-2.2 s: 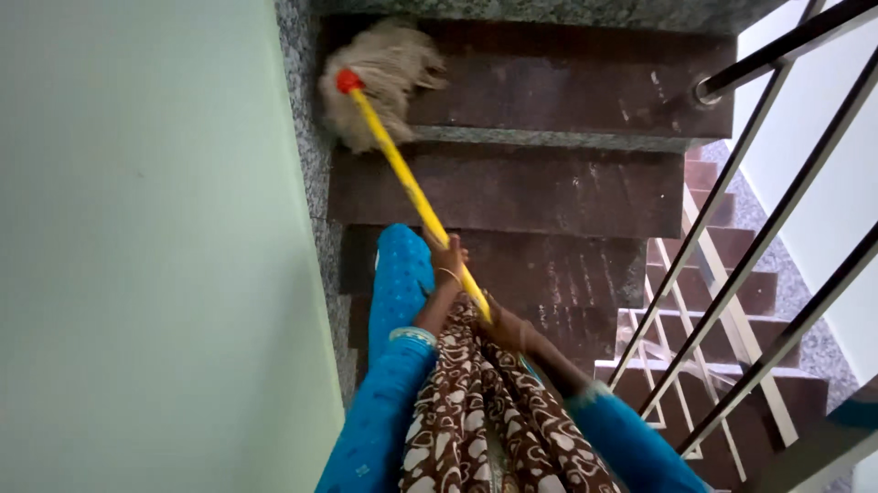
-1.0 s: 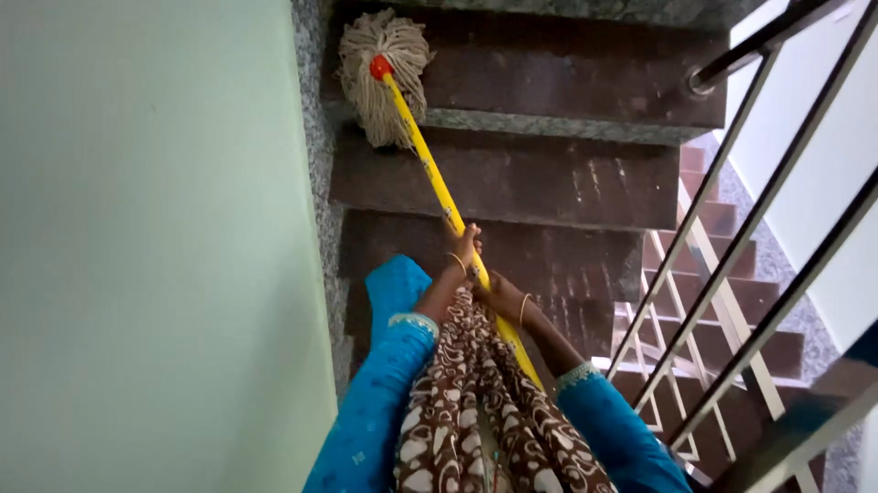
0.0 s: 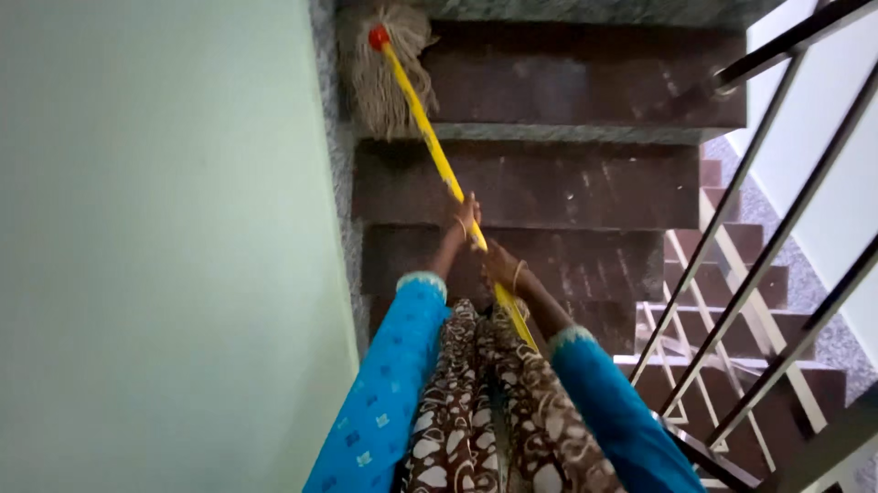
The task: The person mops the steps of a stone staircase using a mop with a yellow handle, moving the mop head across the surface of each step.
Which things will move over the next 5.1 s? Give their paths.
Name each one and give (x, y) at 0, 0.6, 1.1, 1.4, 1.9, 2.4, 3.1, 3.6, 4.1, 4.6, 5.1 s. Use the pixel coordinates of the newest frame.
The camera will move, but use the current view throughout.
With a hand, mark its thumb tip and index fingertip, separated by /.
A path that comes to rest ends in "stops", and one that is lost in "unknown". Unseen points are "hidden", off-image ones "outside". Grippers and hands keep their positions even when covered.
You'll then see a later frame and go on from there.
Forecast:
string mop with yellow handle: (432, 142) (427, 213) (429, 166) (501, 167) (579, 178) (473, 169) (442, 169) (568, 162) (617, 193) (541, 186) (443, 190)
left hand: (468, 189)/(476, 203) (492, 305)/(492, 306) (476, 236)/(463, 226) (536, 251)/(512, 232) (591, 276)/(563, 238) (516, 246)/(484, 223) (490, 252)/(462, 236) (589, 254)/(563, 233) (622, 299)/(594, 257) (564, 287)/(536, 254) (494, 282)/(463, 262)
right hand: (477, 253)/(479, 256) (497, 370)/(497, 346) (484, 294)/(482, 303) (543, 310)/(539, 319) (590, 327)/(581, 336) (513, 302)/(507, 309) (504, 304)/(506, 323) (595, 310)/(587, 319) (616, 348)/(604, 358) (557, 342)/(547, 351) (505, 336)/(502, 347)

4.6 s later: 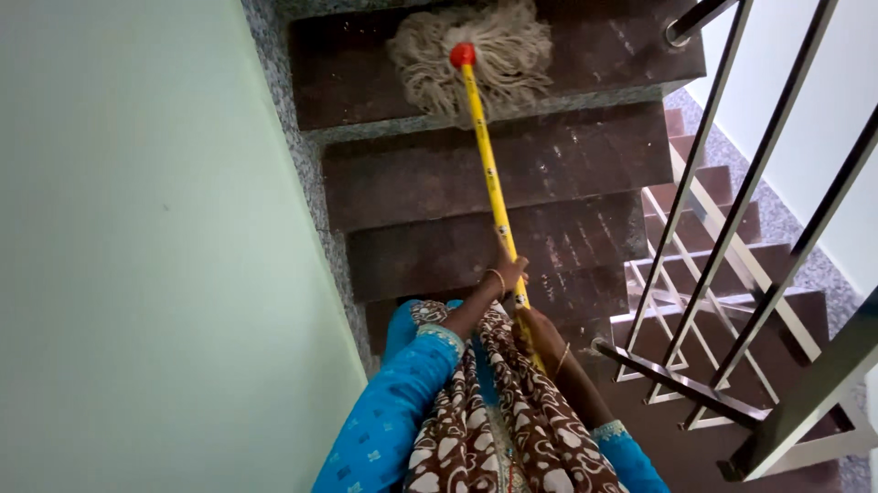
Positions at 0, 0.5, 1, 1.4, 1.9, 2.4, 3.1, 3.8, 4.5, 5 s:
string mop with yellow handle: (487, 159) (389, 177) (445, 165) (563, 158) (518, 148) (400, 141) (384, 167) (459, 137) (566, 168) (486, 192)
left hand: (527, 256)/(496, 228) (457, 261)/(425, 247) (503, 262)/(473, 246) (580, 266)/(553, 231) (550, 242)/(521, 214) (464, 215)/(439, 204) (452, 244)/(419, 229) (510, 222)/(485, 207) (592, 279)/(559, 244) (533, 281)/(496, 254)
right hand: (520, 310)/(512, 321) (467, 312)/(467, 323) (516, 316)/(508, 323) (579, 316)/(570, 328) (544, 290)/(541, 300) (465, 270)/(467, 281) (466, 298)/(461, 310) (527, 276)/(520, 285) (589, 329)/(576, 338) (536, 335)/(530, 346)

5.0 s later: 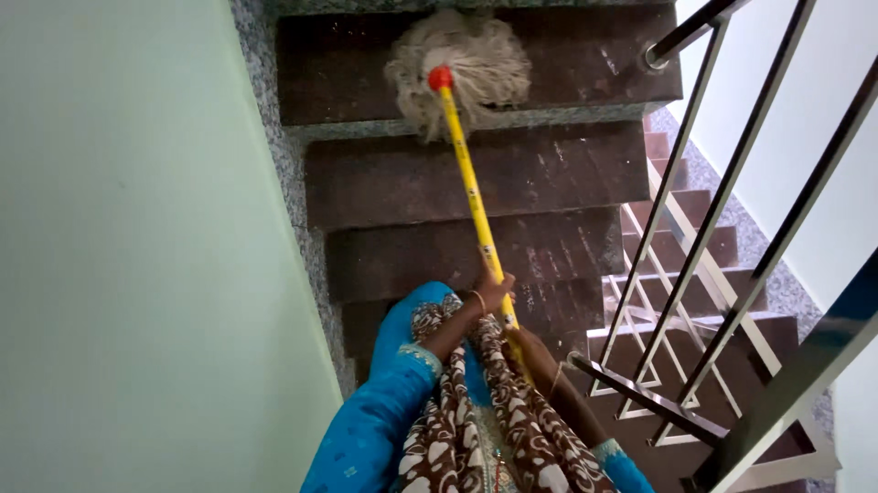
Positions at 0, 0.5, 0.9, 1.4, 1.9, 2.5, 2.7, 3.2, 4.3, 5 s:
string mop with yellow handle: (471, 183) (356, 165) (438, 153) (574, 152) (471, 137) (374, 169) (367, 177) (421, 141) (577, 165) (432, 168)
left hand: (512, 275)/(477, 246) (432, 245)/(409, 236) (498, 238)/(482, 224) (594, 258)/(563, 222) (525, 214)/(496, 200) (457, 238)/(452, 238) (456, 249)/(457, 251) (484, 222)/(472, 214) (580, 278)/(552, 240) (476, 264)/(446, 241)
right hand: (512, 329)/(505, 340) (439, 295)/(434, 312) (503, 297)/(493, 306) (590, 299)/(579, 310) (523, 266)/(517, 277) (461, 291)/(466, 316) (462, 304)/(461, 317) (494, 277)/(492, 291) (577, 321)/(568, 328) (471, 314)/(465, 324)

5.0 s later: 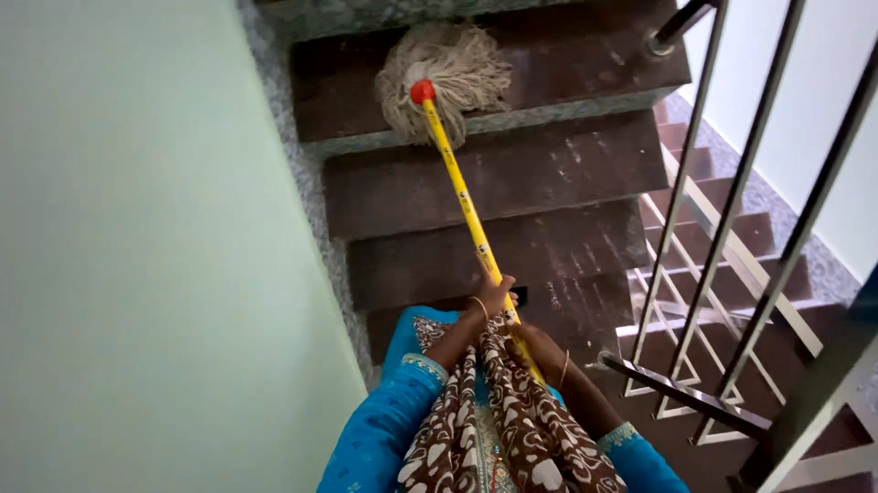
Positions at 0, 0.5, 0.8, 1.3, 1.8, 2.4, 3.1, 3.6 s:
string mop with yellow handle: (461, 189) (380, 192) (424, 176) (584, 150) (605, 154) (442, 171) (455, 201) (614, 200)
left hand: (511, 278)/(479, 258) (451, 258)/(431, 248) (482, 246)/(490, 251) (608, 234)/(601, 233) (621, 251)/(592, 223) (501, 237)/(488, 228) (516, 292)/(510, 288) (632, 302)/(614, 282)
right hand: (512, 327)/(507, 338) (457, 295)/(460, 312) (485, 286)/(482, 298) (610, 270)/(595, 278) (624, 279)/(613, 291) (498, 274)/(497, 288) (522, 334)/(510, 341) (622, 339)/(608, 343)

